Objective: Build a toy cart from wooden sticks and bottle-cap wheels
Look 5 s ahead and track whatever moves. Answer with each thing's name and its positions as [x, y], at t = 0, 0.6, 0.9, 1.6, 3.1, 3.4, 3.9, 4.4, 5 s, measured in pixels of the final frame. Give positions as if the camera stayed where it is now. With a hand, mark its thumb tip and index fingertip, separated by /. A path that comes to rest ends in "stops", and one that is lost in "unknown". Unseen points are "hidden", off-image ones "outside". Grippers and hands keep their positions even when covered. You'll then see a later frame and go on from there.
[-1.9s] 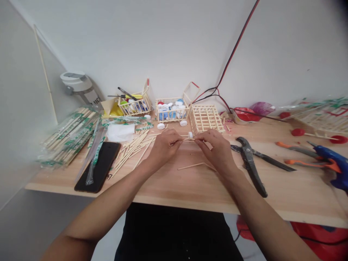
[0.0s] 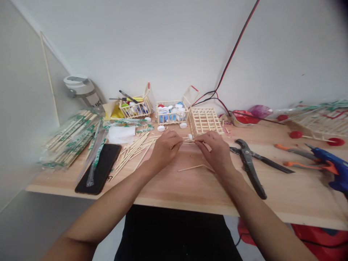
angled wooden stick piece: [189, 141] [196, 136] [200, 133] [197, 134] [191, 127] stops
left hand: [182, 141]/[185, 145] [187, 137]/[189, 140] [192, 133]/[193, 137] [188, 135]/[193, 137] [183, 129]/[187, 130] stops
right hand: [197, 141]/[194, 142] [203, 138]/[201, 138] [208, 135]/[206, 136] [205, 136]/[203, 137] [197, 129]/[196, 131] stops

